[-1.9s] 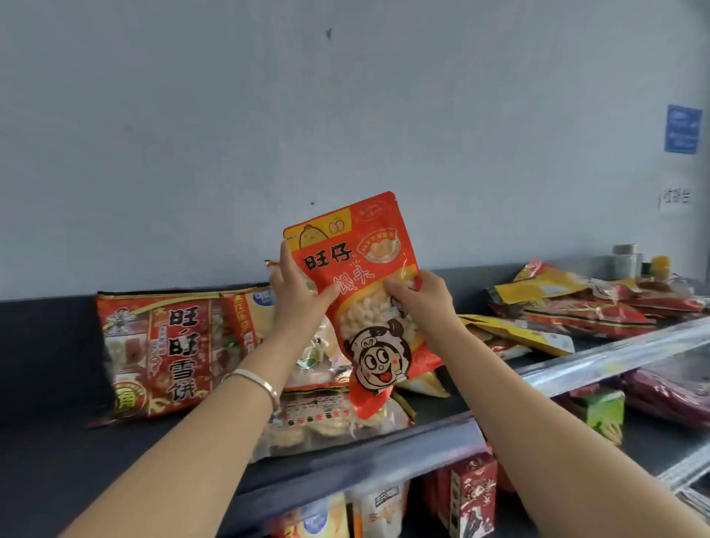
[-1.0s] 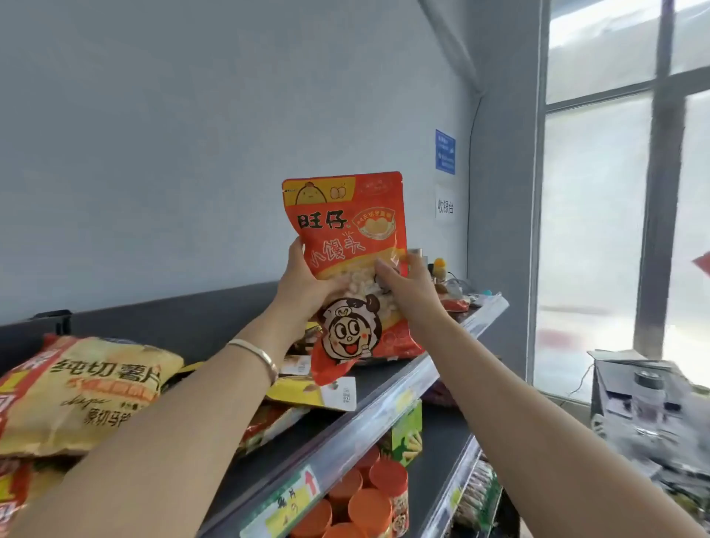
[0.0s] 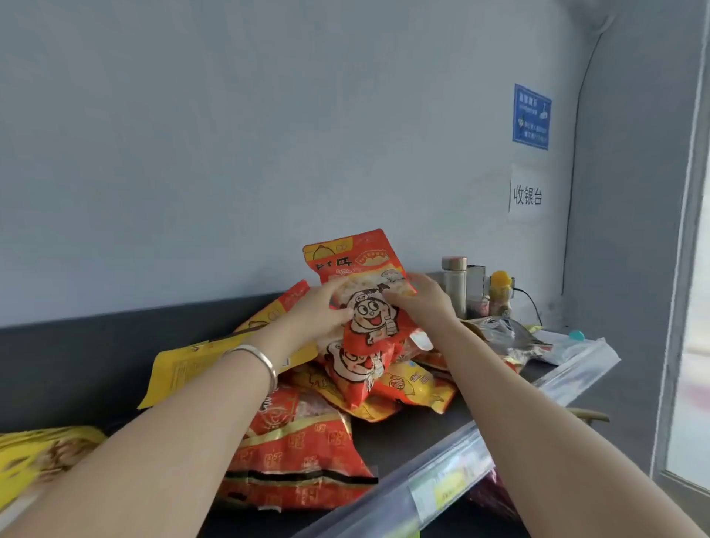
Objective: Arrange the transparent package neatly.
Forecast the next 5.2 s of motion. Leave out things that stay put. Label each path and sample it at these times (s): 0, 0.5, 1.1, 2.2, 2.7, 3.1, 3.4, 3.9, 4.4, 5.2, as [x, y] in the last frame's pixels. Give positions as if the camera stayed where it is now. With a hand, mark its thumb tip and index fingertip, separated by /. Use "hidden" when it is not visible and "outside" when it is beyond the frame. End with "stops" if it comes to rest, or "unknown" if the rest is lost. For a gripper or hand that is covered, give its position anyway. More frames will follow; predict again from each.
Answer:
red Wangzai mini bun pouch: [364, 291] [352, 305] [374, 302] stops
left hand: [355, 308]/[350, 273] [355, 305]/[357, 301] [4, 358]/[20, 364] unknown
right hand: [381, 289]/[399, 275] [390, 297]/[382, 300] [109, 326]/[128, 329] unknown

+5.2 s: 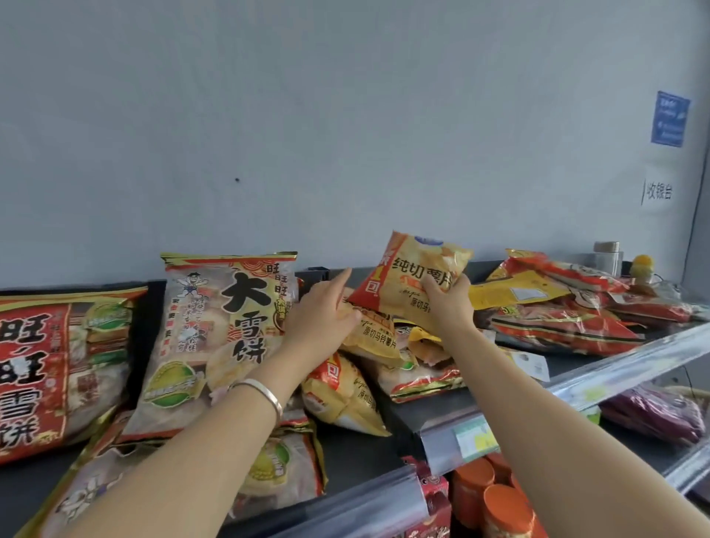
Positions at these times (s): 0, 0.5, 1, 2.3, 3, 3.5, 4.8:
yellow potato chip bag: [415, 277] [390, 290] [408, 305] stops
transparent big rice cracker bag: [189, 477] [189, 477] [189, 477] [54, 481] outside outside [149, 421]
transparent big rice cracker bag: [222, 338] [222, 338] [222, 338] [201, 339] [167, 364] stops
left hand: [362, 304]/[347, 261] [362, 309]/[361, 297] [145, 360]/[147, 339] outside outside outside [293, 370]/[296, 341]
right hand: [427, 274]/[452, 274] [400, 286]/[399, 276] [185, 368]/[180, 350] [195, 401]/[156, 356] [10, 393]/[64, 367] outside/[27, 280] [334, 357]/[332, 335]

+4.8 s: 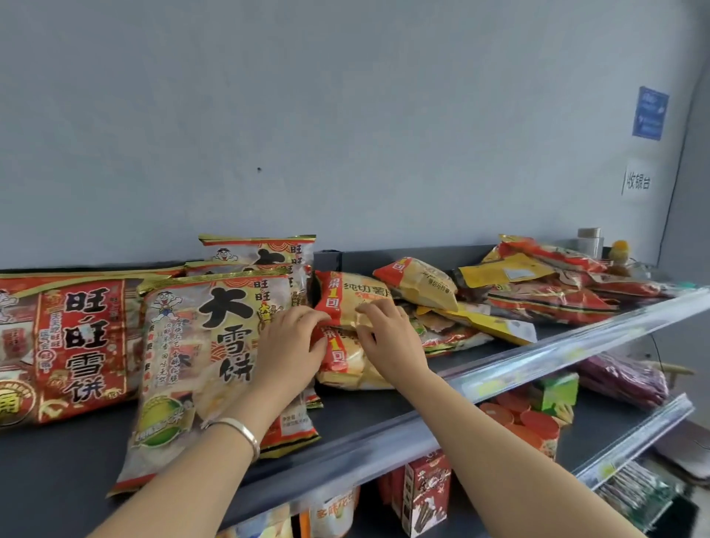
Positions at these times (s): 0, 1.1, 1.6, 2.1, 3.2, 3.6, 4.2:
red snow rice cracker bag: [546, 303] [546, 303] [527, 303] [549, 282] [541, 294] [533, 274] [438, 250]
left hand: [327, 332]/[328, 308] [496, 271]/[496, 260] [527, 289]/[518, 278] [513, 243]/[495, 249] [533, 271]/[521, 278] [530, 264]/[509, 255] [410, 227]/[382, 229]
right hand: [360, 322]/[355, 304] [511, 279]/[507, 265] [531, 315]/[524, 278] [564, 267]/[556, 251] [572, 257]/[543, 278] [565, 260]/[554, 261] [468, 216]/[457, 223]

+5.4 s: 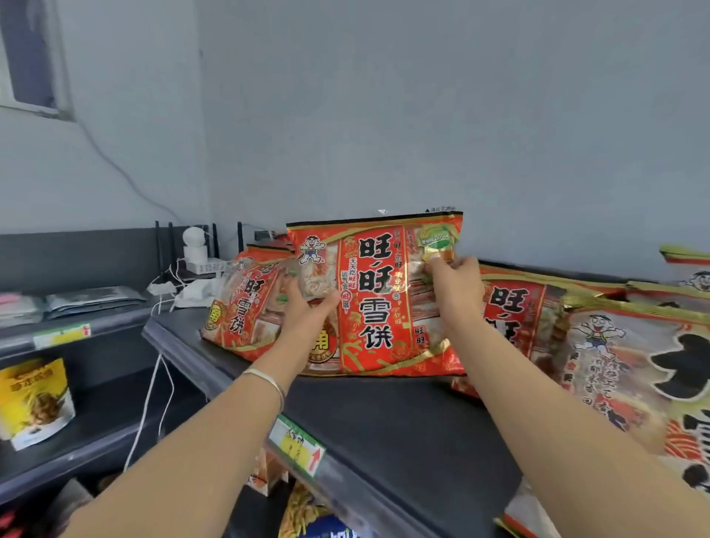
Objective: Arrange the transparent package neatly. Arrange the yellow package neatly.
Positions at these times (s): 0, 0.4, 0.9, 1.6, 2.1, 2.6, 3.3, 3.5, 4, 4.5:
red snow rice cracker bag: [375, 297] [431, 308] [476, 350] [509, 375] [510, 374] [474, 364] [447, 347] [447, 347] [447, 347] hidden
red snow rice cracker bag: [521, 322] [521, 322] [510, 295] [497, 264] [463, 259] [420, 252] [426, 256] [426, 256] hidden hidden
left hand: [342, 288]/[306, 268] [367, 254]/[369, 266] [382, 264]/[412, 284] [433, 296]/[428, 299] [431, 275]/[426, 270] [391, 242]/[395, 247] [447, 250]/[460, 244] [498, 282]/[514, 274] outside unknown
right hand: [432, 262]/[448, 262] [461, 237]/[496, 248] [442, 256]/[465, 233] [460, 267]/[471, 279] [457, 263]/[472, 281] [433, 257]/[442, 272] [476, 269]/[496, 261] [562, 293]/[591, 284] outside unknown

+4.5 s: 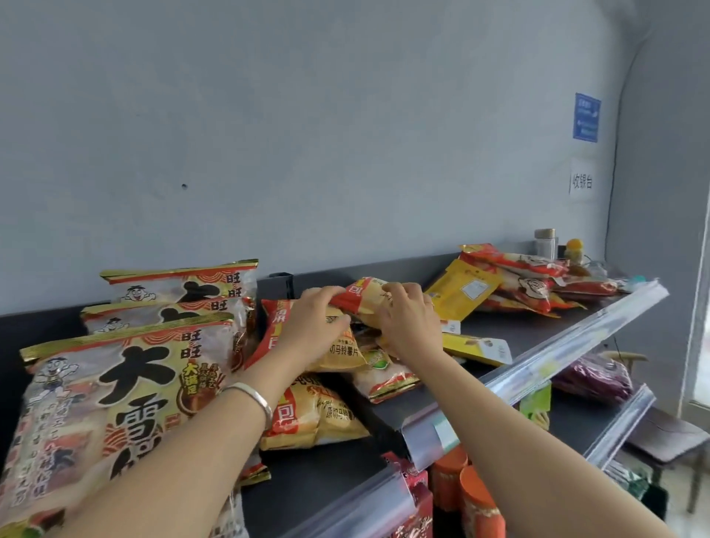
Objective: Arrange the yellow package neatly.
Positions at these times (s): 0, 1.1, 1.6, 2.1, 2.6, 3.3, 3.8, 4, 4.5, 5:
yellow walnut pouch: [460, 291] [460, 291] [468, 288] [469, 291] [471, 279] [451, 268] [444, 272] [448, 242] stops
yellow walnut pouch: [448, 327] [448, 327] [448, 327] [448, 327] [448, 327] [448, 327] [448, 327] [448, 327] [429, 322] [461, 281]
left hand: [347, 310]/[344, 282] [451, 313]/[438, 299] [397, 303]/[394, 304] [462, 292]/[450, 282] [462, 278]/[449, 270] [413, 252]/[392, 237] [410, 264]/[405, 253] [412, 274]/[406, 266] [404, 303]/[389, 300] [403, 266]/[380, 272]
right hand: [382, 300]/[386, 282] [449, 301]/[441, 292] [436, 290]/[431, 283] [482, 273]/[478, 264] [468, 247]/[458, 242] [446, 275]/[438, 272] [433, 273]/[433, 263] [437, 263]/[433, 259] [402, 311]/[405, 316] [437, 264]/[437, 265]

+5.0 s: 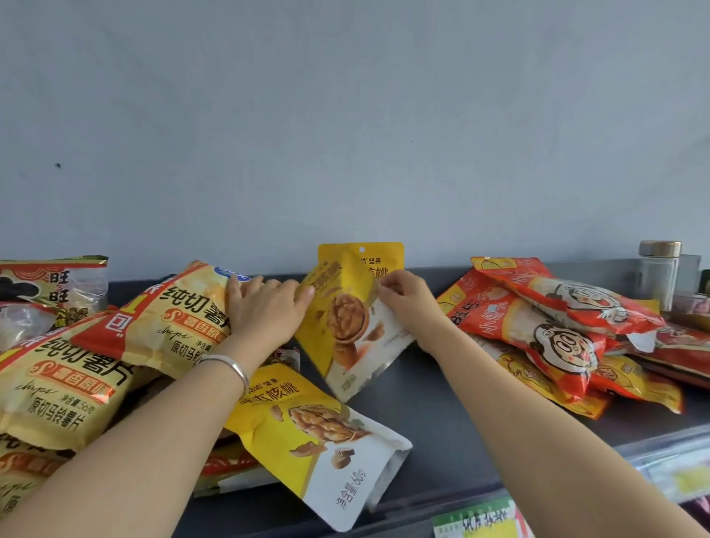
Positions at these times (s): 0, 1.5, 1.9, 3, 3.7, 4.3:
yellow potato chip bag: [177, 319] [199, 328] [191, 336] [191, 336] [206, 338] [187, 326]
yellow walnut pouch: [353, 322] [333, 283] stops
yellow herbal walnut pouch: [319, 441] [321, 434] [361, 385] [399, 323] [384, 320] [384, 320]
left hand: [310, 283]/[297, 286] [291, 340]/[291, 324] [302, 340]/[298, 315] [299, 334]/[296, 303] [180, 307]/[162, 277] [176, 306]/[107, 263]
right hand: [378, 284]/[376, 286] [305, 376]/[319, 388] [379, 329]/[378, 321] [337, 309]/[338, 288] [254, 316]/[268, 333] [239, 289]/[258, 291]

